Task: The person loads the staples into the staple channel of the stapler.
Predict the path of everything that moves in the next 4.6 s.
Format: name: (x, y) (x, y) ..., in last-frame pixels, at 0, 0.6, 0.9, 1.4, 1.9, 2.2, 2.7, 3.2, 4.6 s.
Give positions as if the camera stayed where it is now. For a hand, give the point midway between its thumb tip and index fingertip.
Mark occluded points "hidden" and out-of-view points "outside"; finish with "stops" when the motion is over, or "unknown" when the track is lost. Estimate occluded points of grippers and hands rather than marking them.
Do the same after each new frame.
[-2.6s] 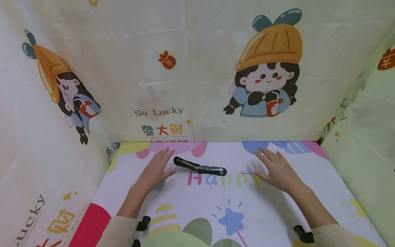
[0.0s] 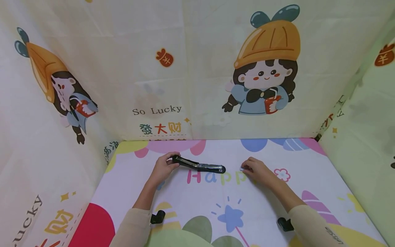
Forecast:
silver strip of staples: (244, 169) (244, 169) (243, 168) (237, 165) (227, 163) (221, 163) (212, 163) (208, 165) (205, 165)
right hand: (243, 171) (244, 172) (244, 171) (237, 168) (228, 166) (220, 165) (211, 166) (206, 167) (204, 168)

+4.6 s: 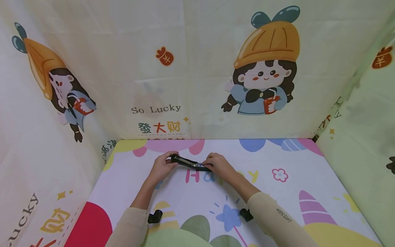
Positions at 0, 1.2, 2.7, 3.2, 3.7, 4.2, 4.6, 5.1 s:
silver strip of staples: (204, 165) (207, 165) (209, 165) (211, 165) stops
left hand: (177, 160) (177, 160) (177, 160) (177, 160) (177, 161) (177, 161) (178, 159) (187, 157)
right hand: (203, 168) (208, 168) (215, 170) (218, 170) stops

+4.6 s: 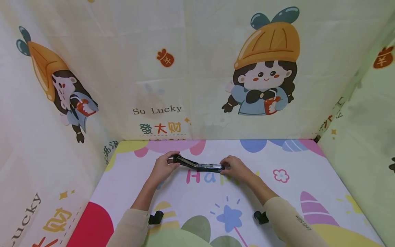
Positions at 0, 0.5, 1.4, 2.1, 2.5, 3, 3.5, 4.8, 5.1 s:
black stapler: (199, 167) (200, 167) (209, 164) (212, 165) (214, 166) stops
left hand: (179, 160) (187, 157) (208, 159) (215, 162) (217, 164) (218, 165) stops

